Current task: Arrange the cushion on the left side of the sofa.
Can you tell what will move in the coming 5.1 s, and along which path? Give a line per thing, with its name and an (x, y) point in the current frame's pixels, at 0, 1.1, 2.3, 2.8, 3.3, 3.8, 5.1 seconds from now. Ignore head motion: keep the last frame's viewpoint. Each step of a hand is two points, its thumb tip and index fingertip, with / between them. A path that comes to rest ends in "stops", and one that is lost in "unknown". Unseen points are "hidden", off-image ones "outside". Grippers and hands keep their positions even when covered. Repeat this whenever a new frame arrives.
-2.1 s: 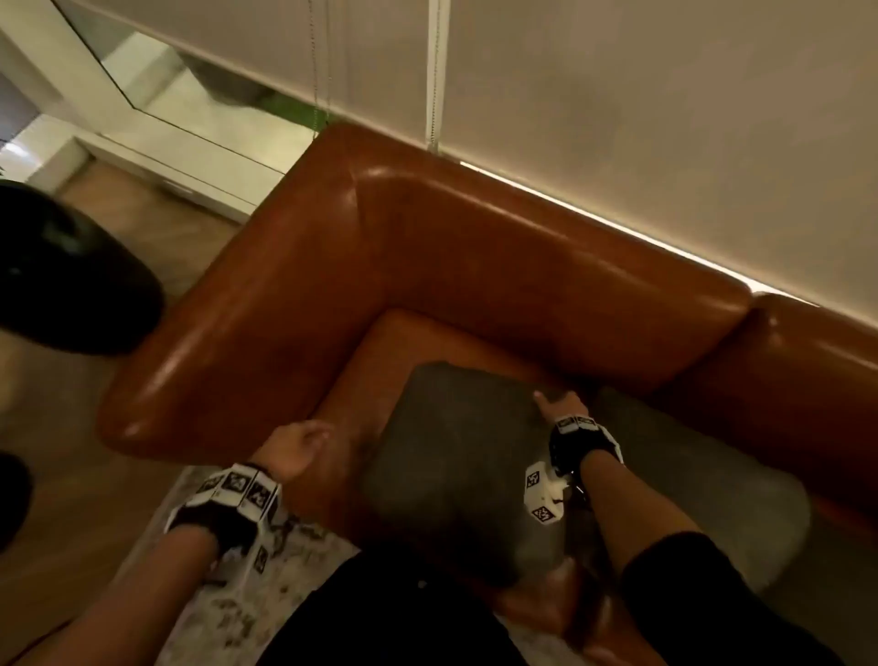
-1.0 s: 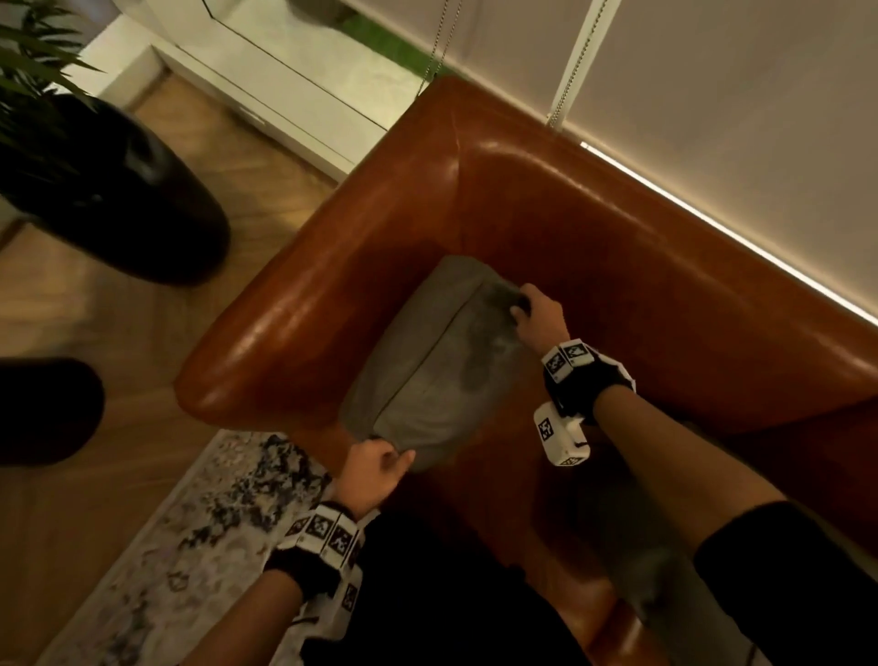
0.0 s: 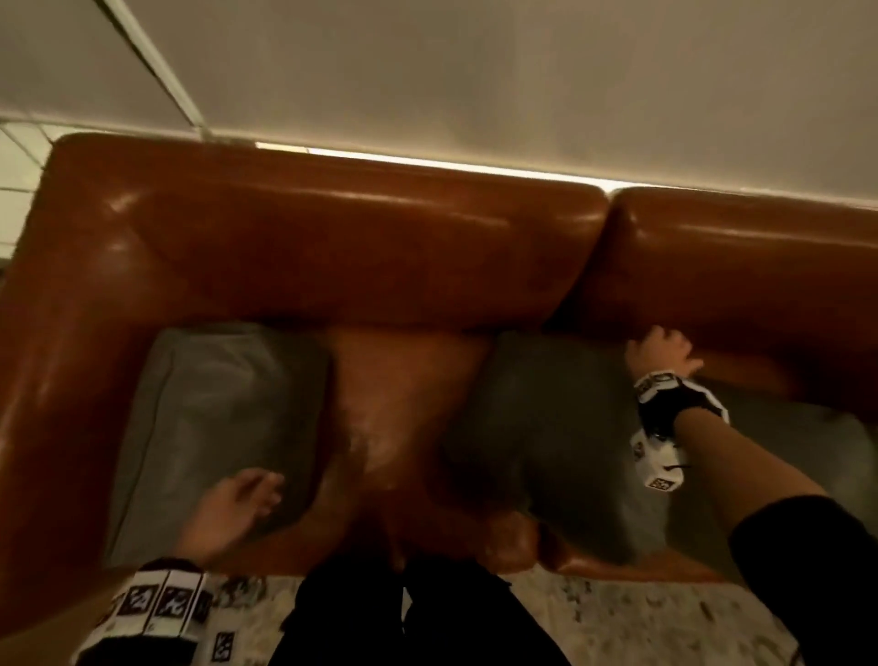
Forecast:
gray cushion: (562, 437) (470, 352) (434, 343) stops
gray cushion: (796, 460) (796, 460) (796, 460) (824, 430) (856, 397) outside (734, 367)
left hand: (270, 479)/(280, 483) (376, 332)/(347, 311) (336, 371)/(316, 355) unknown
right hand: (630, 344)/(658, 335) (549, 384)/(551, 371) (542, 346)/(566, 327) unknown

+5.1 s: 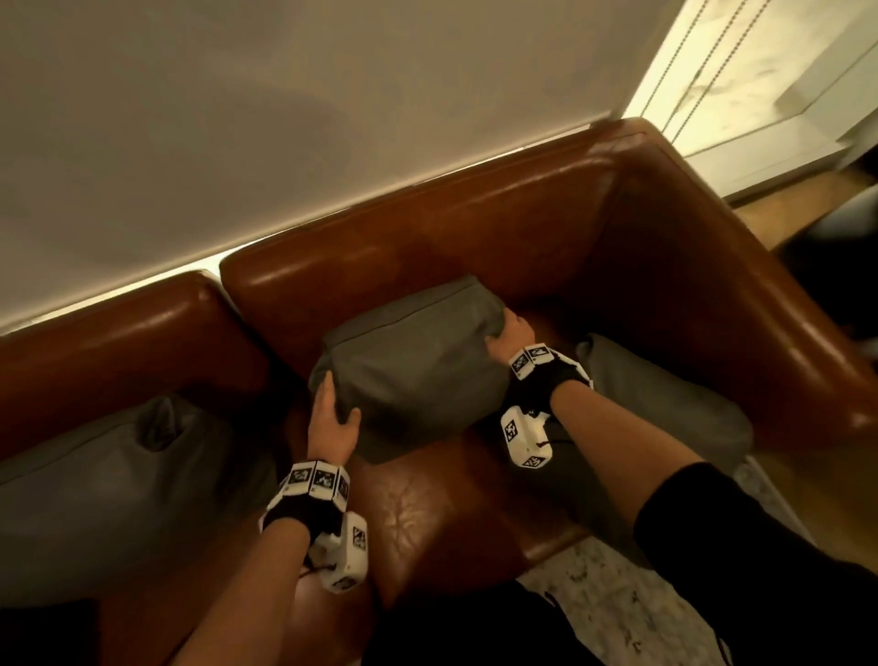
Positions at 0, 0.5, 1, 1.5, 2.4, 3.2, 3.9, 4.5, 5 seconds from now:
gray cushion: (414, 364) (474, 318) stops
gray cushion: (665, 426) (603, 437) (598, 436) (625, 429) (631, 383) (614, 391) (642, 391) (652, 376) (681, 385)
right hand: (486, 337)/(504, 311) (662, 392)/(685, 378) (721, 397)/(731, 424) (781, 436)/(780, 419) (733, 435)/(716, 433) (733, 454)/(729, 446) (816, 473)/(793, 478) (853, 434)/(807, 418) (663, 306)/(643, 300)

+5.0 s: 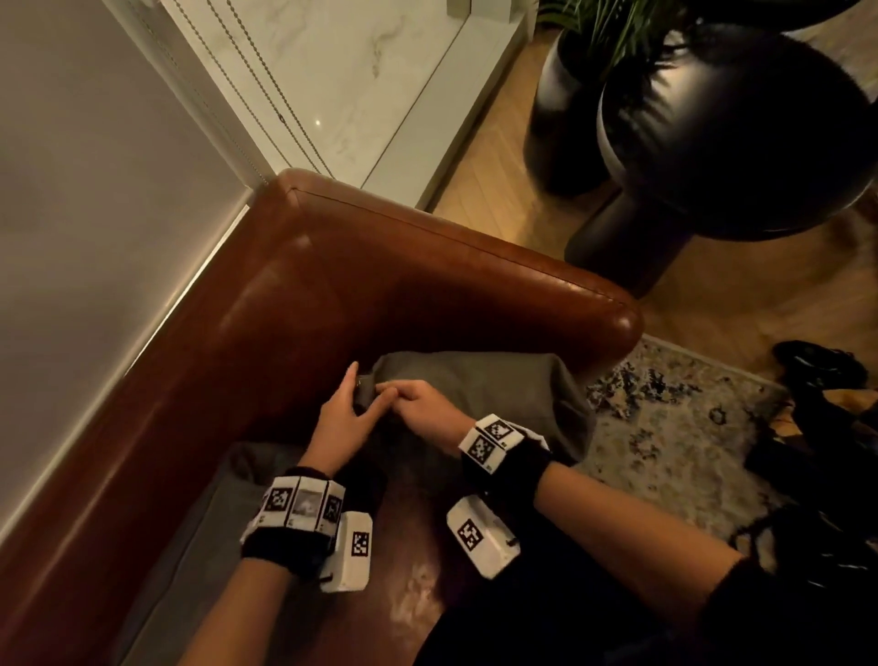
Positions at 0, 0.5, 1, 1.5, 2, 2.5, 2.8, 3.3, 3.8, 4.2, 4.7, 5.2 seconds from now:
gray cushion: (480, 409) (443, 413) (453, 426) (441, 417) (435, 423) (440, 423) (439, 421) (443, 410) (448, 413) (451, 419) (440, 423) (440, 419)
left hand: (392, 392)/(361, 363) (337, 367)/(324, 374) (327, 372)/(319, 380) (311, 363)/(306, 372) (302, 374)/(298, 379) (308, 378)/(305, 380) (305, 372)/(306, 383) (313, 373)/(303, 377) (313, 373)/(299, 378) (322, 368)/(315, 378) (288, 377)/(298, 395) (290, 373)/(278, 382)
right hand: (386, 398)/(370, 398) (552, 407)/(556, 398) (576, 389)/(586, 414) (556, 373)/(565, 403) (567, 396)/(551, 396) (555, 387)/(566, 404) (573, 374)/(566, 402) (567, 368)/(567, 398) (591, 370)/(586, 388) (570, 397)/(570, 399) (561, 363)/(548, 387) (579, 379)/(588, 397)

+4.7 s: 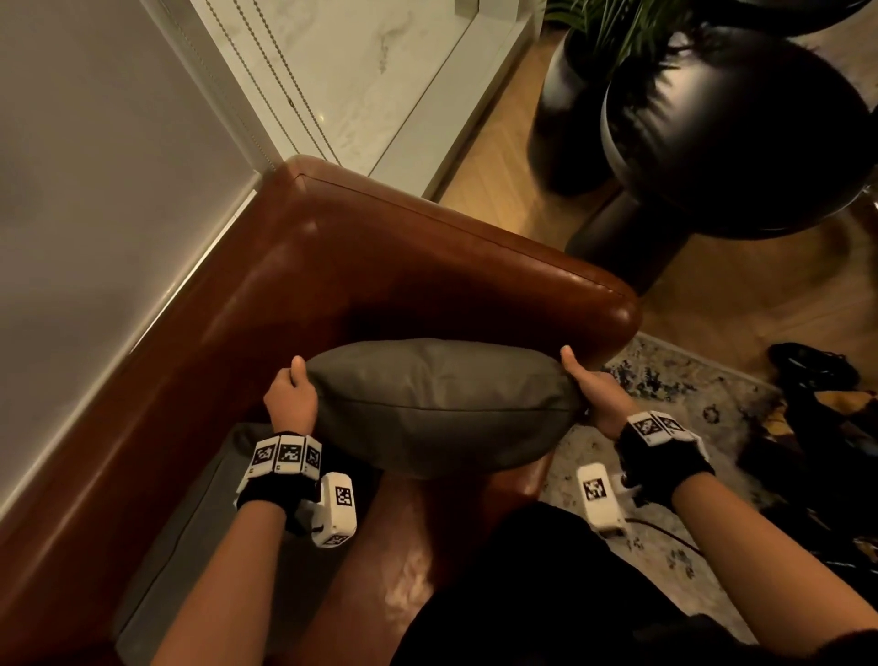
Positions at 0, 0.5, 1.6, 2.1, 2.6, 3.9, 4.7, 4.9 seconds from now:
gray cushion: (442, 405) (442, 400) (448, 375) (432, 382) (441, 403) (463, 403) (432, 387) (485, 388)
left hand: (294, 355)/(302, 375) (296, 351)/(284, 361) (326, 323)/(320, 323) (433, 327)/(438, 324) (345, 388)/(333, 392) (343, 370)/(332, 397) (296, 344)/(278, 353) (427, 413)/(404, 336)
right hand: (561, 349)/(547, 373) (579, 365)/(586, 382) (592, 376)/(592, 346) (520, 394)/(523, 373) (542, 405)/(555, 399) (597, 368)/(603, 392) (547, 326)/(559, 367) (403, 318)/(426, 351)

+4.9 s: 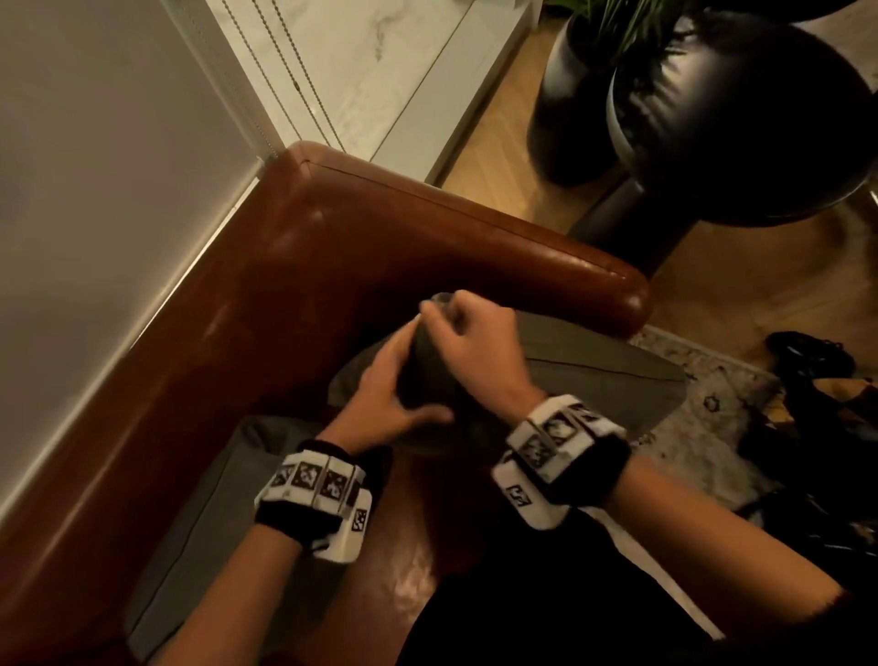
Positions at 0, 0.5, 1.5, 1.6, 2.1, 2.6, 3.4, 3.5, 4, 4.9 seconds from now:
gray cushion: (508, 373) (470, 364) (469, 329) (470, 331) (462, 348) (452, 356) (461, 365) (463, 364) (461, 371) (458, 361)
left hand: (449, 400)/(421, 323) (361, 319)/(352, 341) (422, 361)/(466, 284) (433, 352)/(481, 277) (439, 349)/(468, 310) (421, 394)/(428, 306) (340, 286)/(335, 295) (339, 284)/(335, 292) (349, 293)/(339, 301) (342, 279)/(343, 299)
right hand: (425, 302)/(450, 336) (509, 482)/(465, 453) (432, 425)/(439, 391) (463, 437)/(448, 429) (493, 379)/(502, 320) (490, 396)/(517, 329) (588, 376)/(583, 378) (593, 370)/(589, 368) (568, 354)/(565, 377) (565, 366)/(569, 398)

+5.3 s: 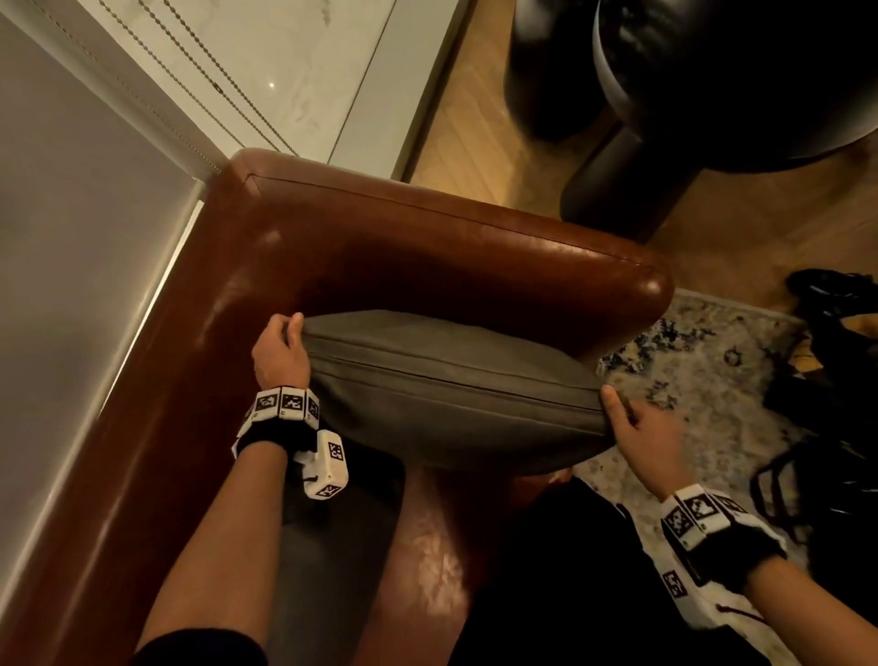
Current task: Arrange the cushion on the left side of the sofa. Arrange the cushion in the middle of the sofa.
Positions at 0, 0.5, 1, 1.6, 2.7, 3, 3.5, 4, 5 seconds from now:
gray cushion: (316, 563) (316, 563) (316, 563) (316, 563) (316, 563) (316, 563) (316, 563) (316, 563) (278, 623)
gray cushion: (453, 391) (453, 400) (452, 384) (462, 390) (449, 394) (441, 396) (454, 399) (465, 395) (385, 433)
left hand: (295, 314)/(296, 334) (303, 318)/(303, 342) (306, 295)/(310, 323) (310, 301)/(309, 321) (288, 331)/(292, 329) (514, 413)/(529, 380) (294, 348)/(284, 354) (301, 346)/(287, 345) outside
right hand: (611, 387)/(626, 434) (597, 400)/(588, 436) (607, 360)/(597, 390) (385, 373)/(398, 334) (604, 397)/(604, 419) (603, 396)/(601, 419) (604, 402)/(595, 421) (612, 416)/(628, 436) (286, 526)/(277, 551)

